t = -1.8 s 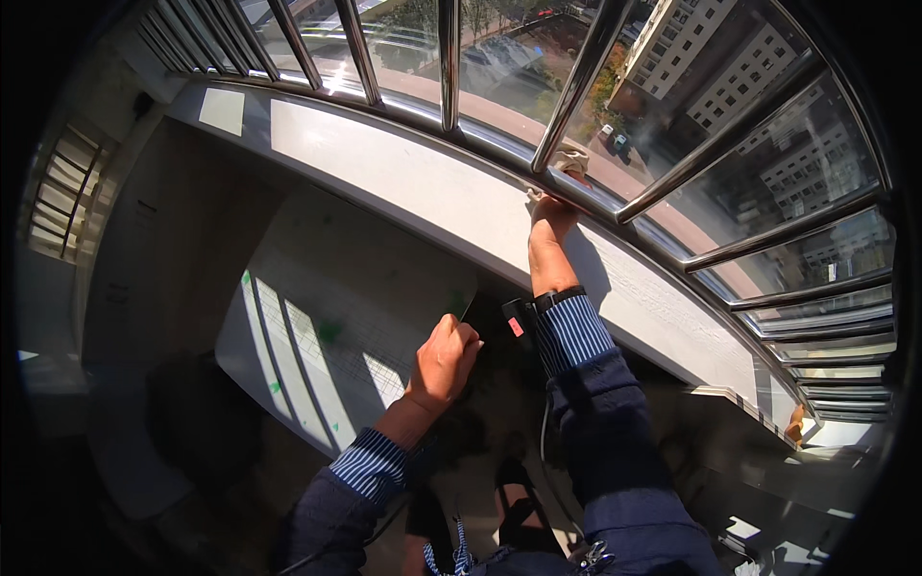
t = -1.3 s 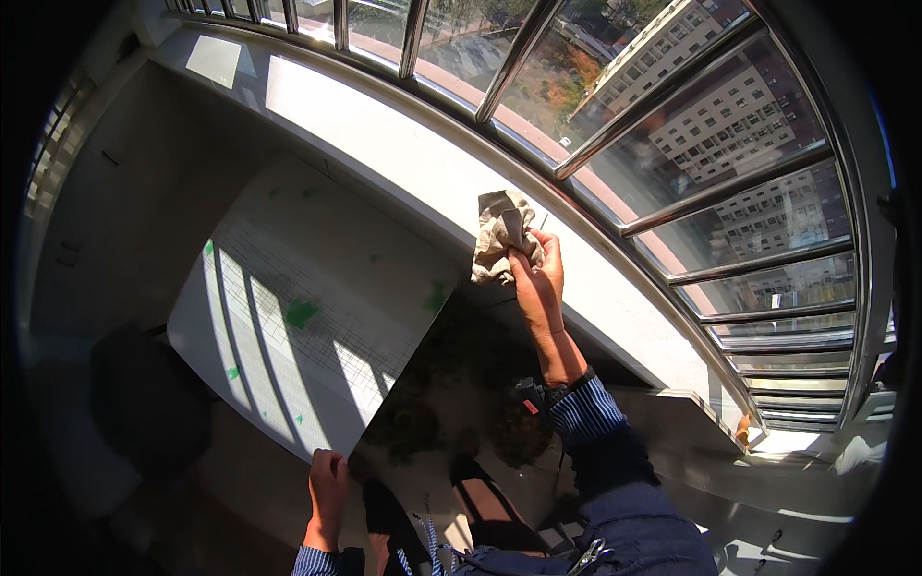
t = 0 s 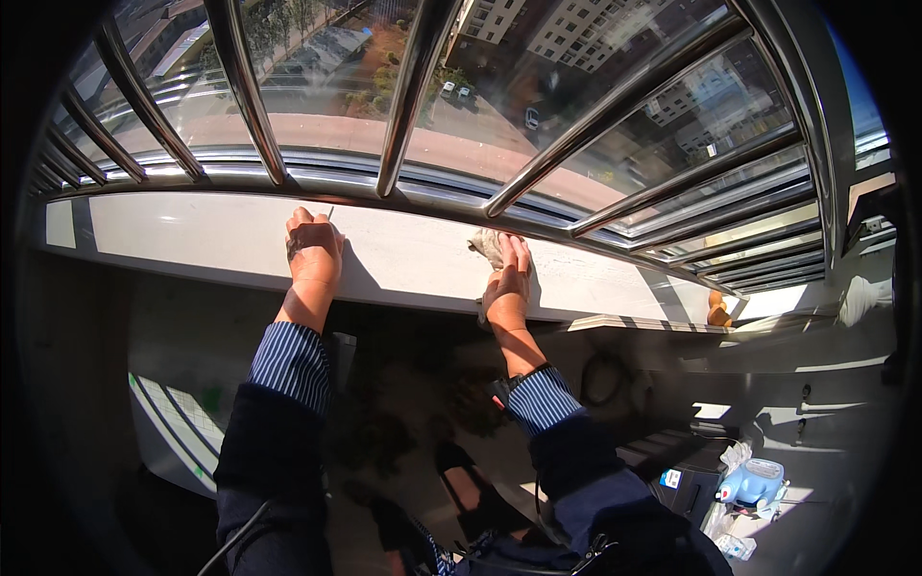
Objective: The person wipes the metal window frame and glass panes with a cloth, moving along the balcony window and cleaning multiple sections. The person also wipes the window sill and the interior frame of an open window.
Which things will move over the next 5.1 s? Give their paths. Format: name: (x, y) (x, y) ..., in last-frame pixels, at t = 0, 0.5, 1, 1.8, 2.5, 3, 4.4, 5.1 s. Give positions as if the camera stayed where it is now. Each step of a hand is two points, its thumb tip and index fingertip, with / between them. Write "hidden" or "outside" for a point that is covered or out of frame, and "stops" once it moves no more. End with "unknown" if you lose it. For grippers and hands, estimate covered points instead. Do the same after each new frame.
crumpled beige cloth: (493, 249) (548, 281) (516, 289) (635, 299) (529, 282) (464, 229) (176, 354) (221, 230)
small thin stick: (330, 215) (322, 225) (313, 235) hidden hidden hidden hidden hidden
left hand: (336, 236)/(324, 228) (311, 237)/(309, 225) (298, 240)/(297, 244) (341, 448)/(338, 446) (341, 479)/(334, 477) (322, 505)/(316, 503) (333, 523)/(326, 522) (327, 518)/(321, 518)
right hand: (500, 271)/(505, 237) (569, 265)/(591, 254) (539, 272)/(542, 249) (647, 291)/(650, 279) (501, 271)/(502, 244) (428, 237)/(459, 196) (196, 325)/(167, 320) (220, 226)/(209, 193)

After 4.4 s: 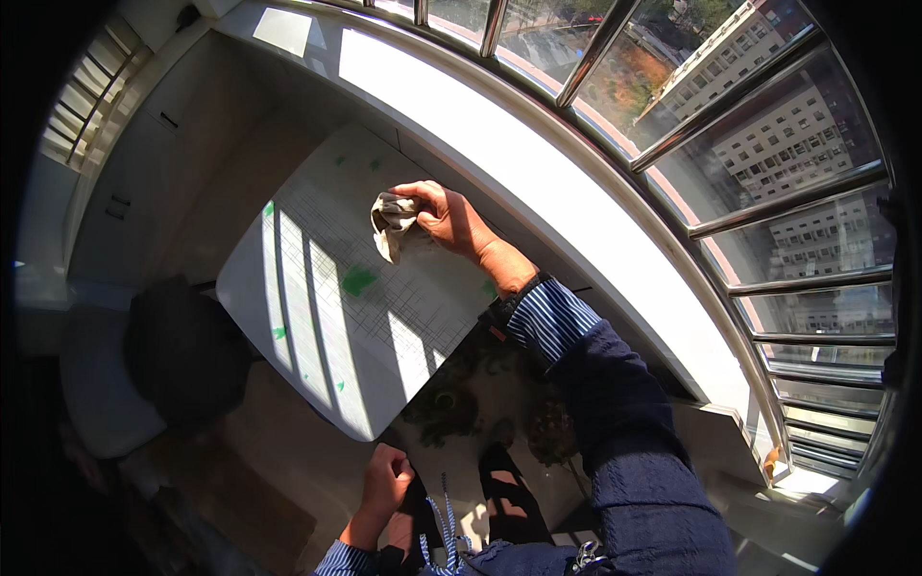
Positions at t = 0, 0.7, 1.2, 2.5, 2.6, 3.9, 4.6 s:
crumpled beige cloth: (392, 222) (496, 153) (505, 383) (578, 428) (574, 435) (255, 371) (227, 375)
left hand: (407, 463)/(402, 459) (402, 456)/(398, 453) (482, 321)/(479, 319) (336, 551)/(340, 552) (330, 548)/(335, 548) (114, 437)/(112, 433) (93, 415)/(105, 427)
right hand: (435, 213)/(408, 186) (498, 150)/(505, 116) (509, 376)/(496, 359) (592, 418)/(580, 397) (587, 424)/(577, 403) (249, 342)/(253, 332) (222, 352)/(229, 334)

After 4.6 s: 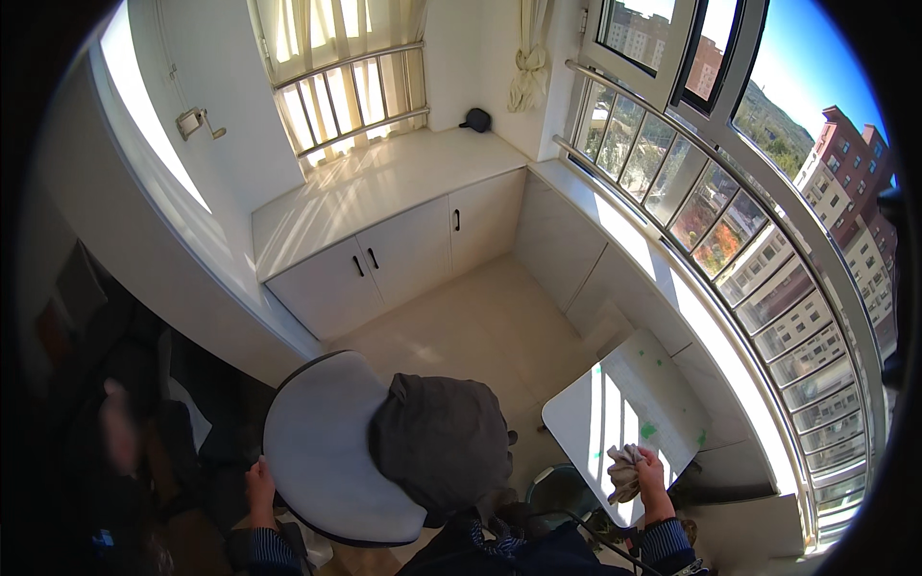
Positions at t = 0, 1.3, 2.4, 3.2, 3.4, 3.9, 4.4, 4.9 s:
crumpled beige cloth: (624, 472) (642, 362) (622, 134) (543, 118) (529, 117) (511, 120) (532, 136) (625, 247)
dark-framed casement window sash: (638, 39) (638, 39) outside outside outside outside outside outside
left hand: (259, 455)/(265, 472) (275, 357)/(256, 359) (345, 320)/(331, 310) (343, 317)/(334, 308) (341, 326)/(339, 323) (343, 312)/(331, 304) (385, 258)/(377, 247) (369, 238)/(367, 227)
right hand: (636, 457)/(633, 448) (655, 355)/(659, 332) (634, 120)/(653, 114) (556, 102)/(578, 93) (542, 101)/(567, 90) (517, 104)/(546, 85) (539, 121)/(545, 98) (643, 243)/(635, 236)

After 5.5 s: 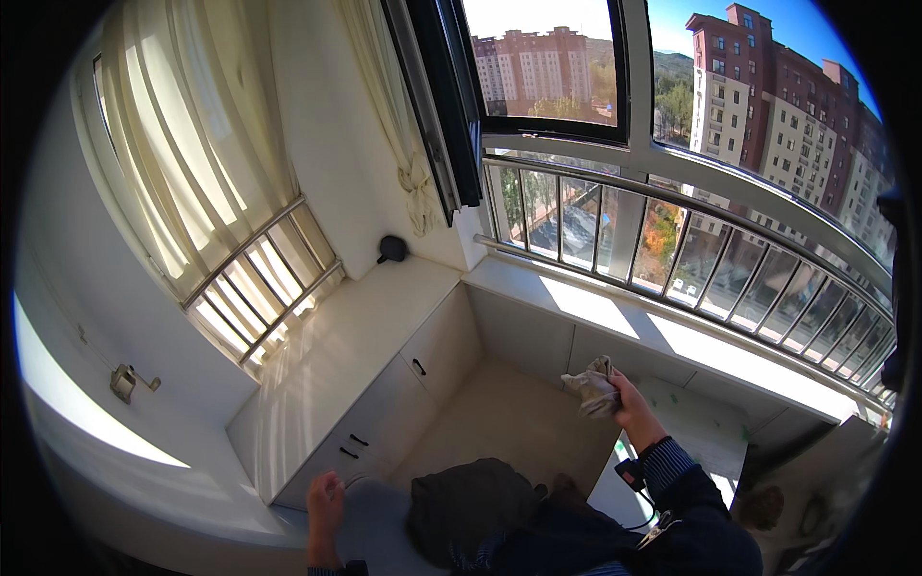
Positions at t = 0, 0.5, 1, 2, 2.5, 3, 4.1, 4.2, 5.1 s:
crumpled beige cloth: (595, 387) (523, 252) (487, 188) (508, 207) (501, 214) (537, 232) (631, 268) (644, 274) (696, 392)
dark-framed casement window sash: (439, 86) (439, 86) (422, 58) (392, 12) (386, 15) (385, 21) (398, 79) (390, 86) (432, 115)
left hand: (341, 488)/(333, 476) (347, 386)/(342, 370) (417, 218)/(401, 204) (409, 205)/(399, 204) (414, 203)/(405, 201) (410, 208)/(403, 200) (393, 213)/(389, 204) (376, 244)/(375, 240) (519, 282)/(520, 286)
right hand: (607, 375)/(598, 364) (531, 239)/(527, 222) (484, 185)/(484, 163) (504, 198)/(496, 183) (498, 215)/(493, 203) (533, 218)/(527, 209) (633, 259)/(628, 244) (648, 265)/(644, 250) (708, 383)/(708, 379)

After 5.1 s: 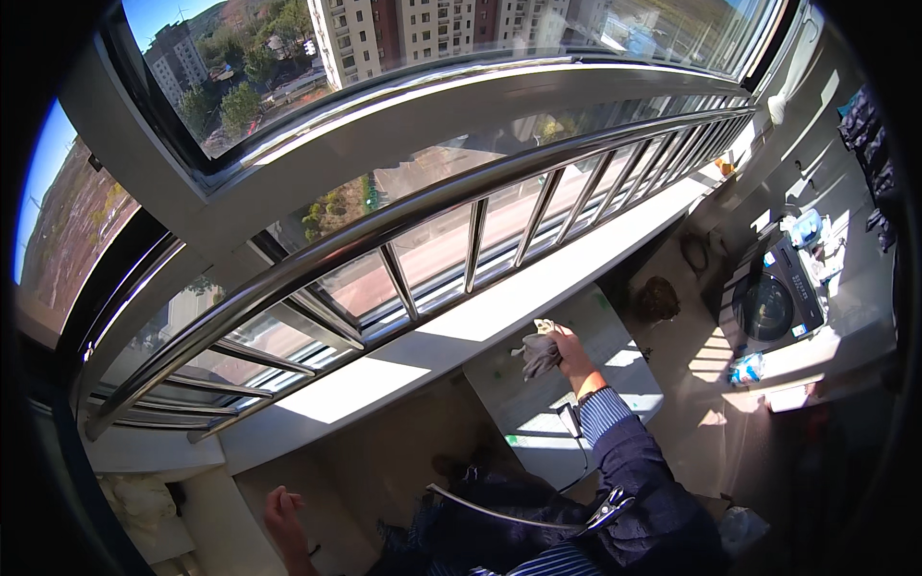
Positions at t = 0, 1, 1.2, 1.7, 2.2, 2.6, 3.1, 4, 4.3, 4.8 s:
crumpled beige cloth: (540, 351) (466, 325) (558, 268) (439, 345) (547, 251) (588, 252) (570, 242) (602, 230) (629, 243) (626, 217)
left hand: (282, 493)/(286, 487) (428, 403)/(427, 397) (422, 412)/(421, 407) (426, 422)/(426, 416) (438, 414)/(437, 408) (450, 328)/(448, 306) (446, 316)/(442, 305) (435, 321)/(435, 300) stops
right hand: (545, 332)/(539, 324) (476, 338)/(461, 328) (560, 274)/(558, 259) (451, 350)/(440, 342) (535, 268)/(530, 247) (586, 253)/(591, 235) (571, 257)/(570, 232) (588, 242)/(591, 222) (628, 244)/(637, 231) (614, 229)/(622, 209)

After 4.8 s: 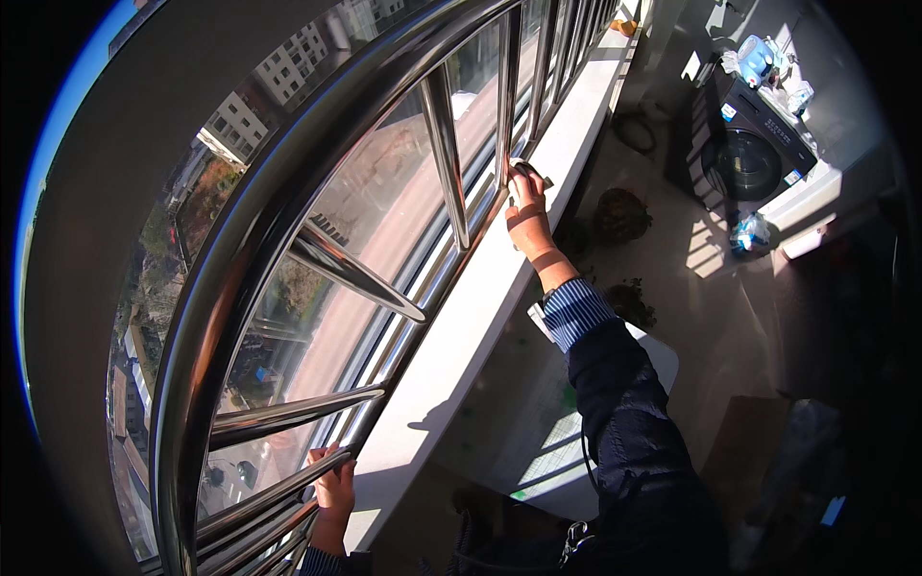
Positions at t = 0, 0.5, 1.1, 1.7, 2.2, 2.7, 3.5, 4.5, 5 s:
crumpled beige cloth: (523, 180) (483, 370) (551, 284) (548, 105) (562, 170) (552, 113) (540, 142) (564, 75) (555, 185)
left hand: (351, 465)/(337, 446) (351, 455)/(334, 436) (495, 305)/(492, 281) (489, 310)/(488, 284) stops
right hand: (515, 205)/(511, 172) (489, 363)/(487, 334) (557, 280)/(560, 255) (543, 120)/(532, 102) (569, 168)/(569, 145) (528, 135)/(520, 130) (535, 137)/(524, 114) (556, 96)/(551, 85) (566, 167)/(558, 148)

